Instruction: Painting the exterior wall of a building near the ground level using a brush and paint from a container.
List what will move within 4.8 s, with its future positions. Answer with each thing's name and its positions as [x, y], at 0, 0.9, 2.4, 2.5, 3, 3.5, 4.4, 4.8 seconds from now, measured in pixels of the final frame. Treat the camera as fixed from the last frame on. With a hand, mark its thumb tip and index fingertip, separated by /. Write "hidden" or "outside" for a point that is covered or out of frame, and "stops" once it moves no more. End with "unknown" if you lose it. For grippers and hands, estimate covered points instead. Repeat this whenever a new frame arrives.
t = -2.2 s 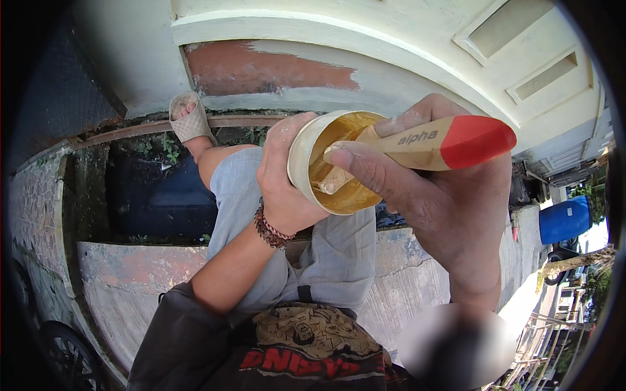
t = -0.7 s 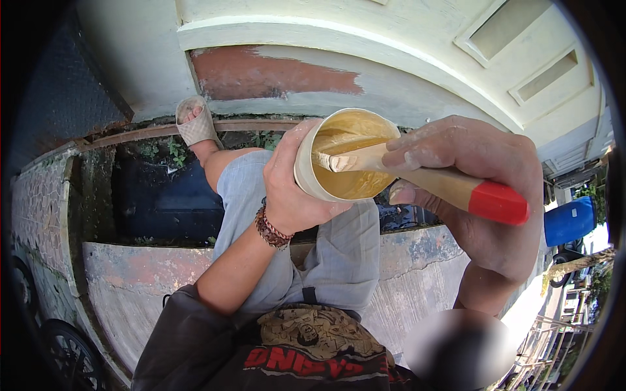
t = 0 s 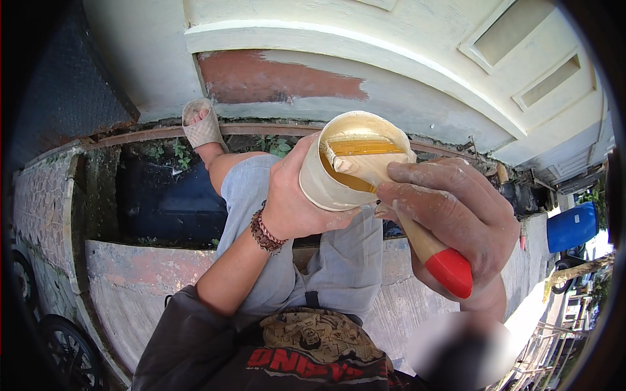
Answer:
paintbrush with red-tipped wooden handle: [396, 195] [407, 165] [424, 197] [447, 198] [474, 279] [445, 335] [436, 358] [442, 358]
cream plastic paint cup: [352, 162] [353, 187] [361, 193] [375, 207] [448, 276] [431, 325] [418, 344] [421, 336]
left hand: [357, 209]/[337, 136] [357, 225]/[342, 148] [362, 226]/[353, 155] [367, 232]/[362, 162] [411, 280]/[437, 242] [404, 331]/[429, 310] [392, 350]/[416, 329] [397, 306]/[412, 295]
right hand: [392, 214]/[390, 192] [425, 148]/[416, 138] [414, 221]/[432, 202] [452, 204]/[470, 184] [493, 278]/[492, 271] [458, 334]/[455, 331] [448, 359]/[447, 359] [449, 368]/[446, 365]

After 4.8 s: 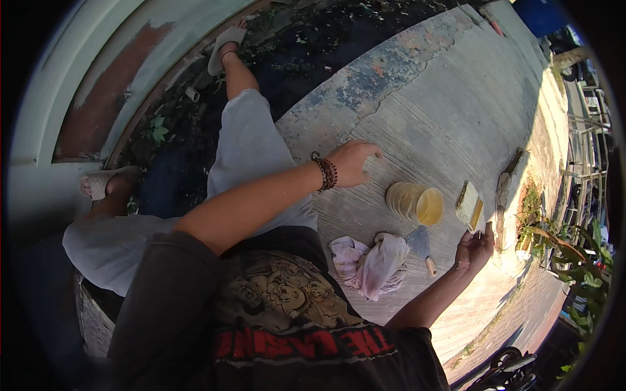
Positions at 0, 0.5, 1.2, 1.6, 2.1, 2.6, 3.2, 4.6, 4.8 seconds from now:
paintbrush with red-tipped wooden handle: [475, 214] [250, 51] [195, 31] [153, 87] [175, 48] [206, 24] [138, 104] [136, 101] [143, 80]
left hand: [366, 174]/[377, 150] [153, 113]/[147, 111] [142, 112]/[139, 126] [141, 113]/[138, 127] [140, 112]/[139, 126] [140, 111]/[138, 125] [140, 118]/[139, 124] [145, 118]/[145, 129] [142, 118]/[142, 129]
right hand: [491, 226]/[485, 221] [282, 46]/[271, 45] [194, 45]/[191, 38] [164, 95]/[161, 92] [174, 65]/[172, 58] [204, 40]/[202, 34] [149, 111]/[145, 107] [142, 116]/[137, 110] [157, 89]/[152, 85]

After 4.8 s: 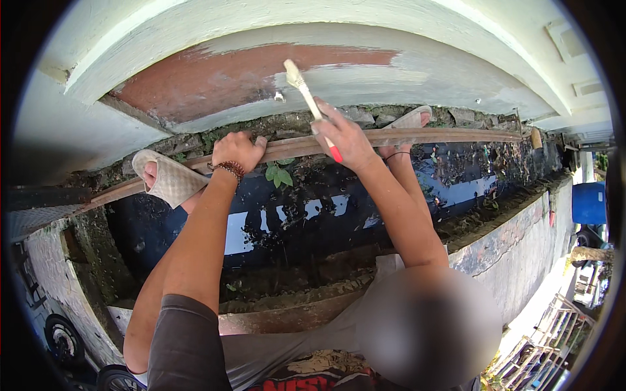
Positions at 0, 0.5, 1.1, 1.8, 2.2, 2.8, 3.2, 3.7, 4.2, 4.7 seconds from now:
paintbrush with red-tipped wooden handle: [310, 103] [338, 96] [400, 82] [373, 84] [420, 99] [363, 97] [317, 96] [441, 103] [415, 106] [287, 127]
right hand: [320, 134]/[321, 127] [329, 120]/[334, 115] [382, 92]/[390, 89] [355, 103]/[362, 99] [410, 111]/[416, 110] [359, 120]/[365, 116] [317, 121]/[323, 115] [424, 107]/[433, 107] [398, 117]/[406, 116] [303, 149]/[304, 142]

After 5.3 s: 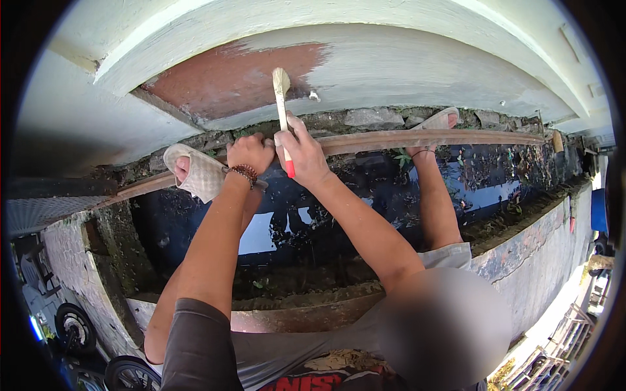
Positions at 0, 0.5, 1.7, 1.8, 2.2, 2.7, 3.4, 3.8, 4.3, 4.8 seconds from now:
paintbrush with red-tipped wooden handle: [283, 115] [354, 112] [348, 103] [353, 102] [357, 110] [351, 108] [377, 101] [322, 79] [263, 91] [386, 88]
right hand: [284, 142]/[286, 134] [347, 125]/[351, 119] [365, 115]/[359, 109] [367, 117]/[361, 110] [367, 127]/[364, 120] [361, 131]/[358, 124] [361, 116]/[368, 112] [322, 104]/[327, 99] [259, 113]/[259, 105] [369, 105]/[372, 103]

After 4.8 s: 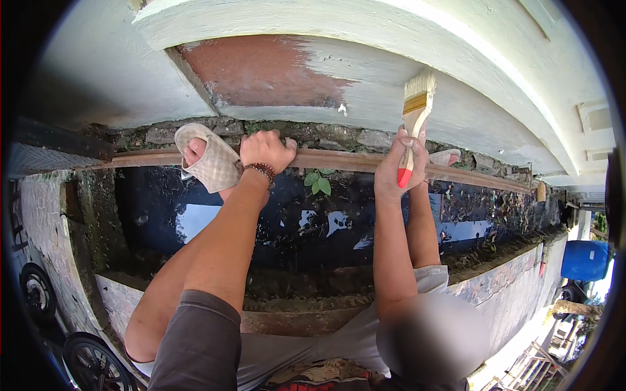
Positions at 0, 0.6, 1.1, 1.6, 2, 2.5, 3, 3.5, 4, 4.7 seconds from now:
paintbrush with red-tipped wooden handle: [415, 121] [431, 136] [325, 108] [260, 120] [392, 128] [383, 122] [386, 126] [441, 138] [281, 68] [293, 99]
right hand: [395, 133]/[399, 132] [410, 139]/[417, 140] [325, 133]/[328, 129] [272, 140]/[276, 136] [368, 134]/[371, 136] [376, 138]/[382, 138] [363, 136]/[367, 136] [420, 134]/[422, 137] [269, 92]/[275, 88] [303, 115]/[312, 113]

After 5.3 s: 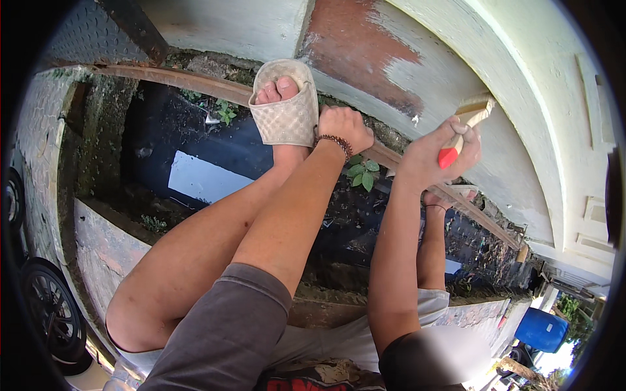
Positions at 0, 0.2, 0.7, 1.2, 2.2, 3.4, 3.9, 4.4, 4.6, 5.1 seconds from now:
paintbrush with red-tipped wooden handle: [468, 123] [385, 44] [343, 27] [369, 36] [398, 73] [392, 43] [350, 31] [347, 23] [344, 30] [349, 29]
left hand: [361, 128]/[346, 126] [319, 101]/[307, 95] [329, 114]/[313, 92] [316, 101]/[304, 83] [359, 130]/[347, 124] [365, 131]/[355, 126] [361, 124]/[352, 117] [365, 123]/[354, 115] [365, 127]/[352, 120] [363, 132]/[350, 123]
right hand: [447, 121]/[453, 122] [367, 39]/[374, 32] [333, 45]/[346, 42] [356, 49]/[369, 53] [389, 87]/[399, 96] [377, 54]/[390, 54] [346, 52]/[358, 47] [342, 36]/[350, 31] [342, 53]/[351, 46] [345, 47]/[356, 41]

